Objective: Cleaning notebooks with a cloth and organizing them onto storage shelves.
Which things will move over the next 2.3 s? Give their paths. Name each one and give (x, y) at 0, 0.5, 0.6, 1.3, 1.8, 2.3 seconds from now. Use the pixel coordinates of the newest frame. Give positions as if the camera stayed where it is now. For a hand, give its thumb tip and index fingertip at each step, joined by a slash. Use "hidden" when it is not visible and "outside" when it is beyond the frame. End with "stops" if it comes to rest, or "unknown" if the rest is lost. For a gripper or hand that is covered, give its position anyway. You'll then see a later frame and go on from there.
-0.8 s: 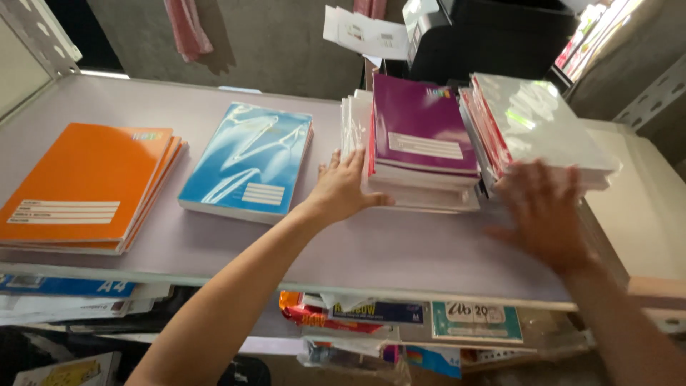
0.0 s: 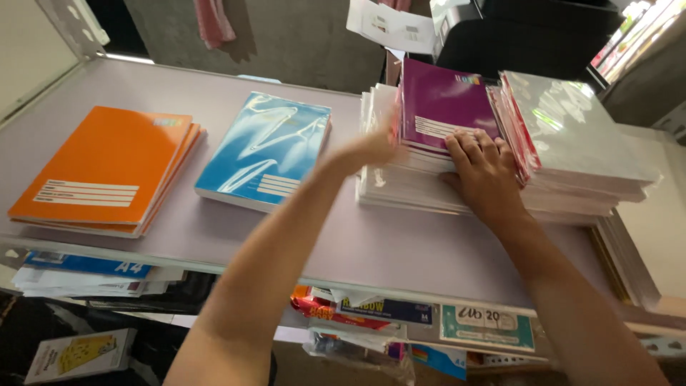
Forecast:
stack of purple notebooks: (448, 109) (449, 108) (446, 105) (462, 98) (461, 103) (437, 120)
left hand: (406, 157)/(404, 95) (423, 99)/(410, 122) (422, 99)/(415, 119) (404, 132)/(396, 87) (416, 153)/(388, 96) (403, 108)/(411, 128)
right hand: (443, 177)/(450, 138) (442, 176)/(451, 138) (441, 175)/(451, 138) (482, 113)/(509, 92) (453, 152)/(469, 134) (464, 101)/(463, 118)

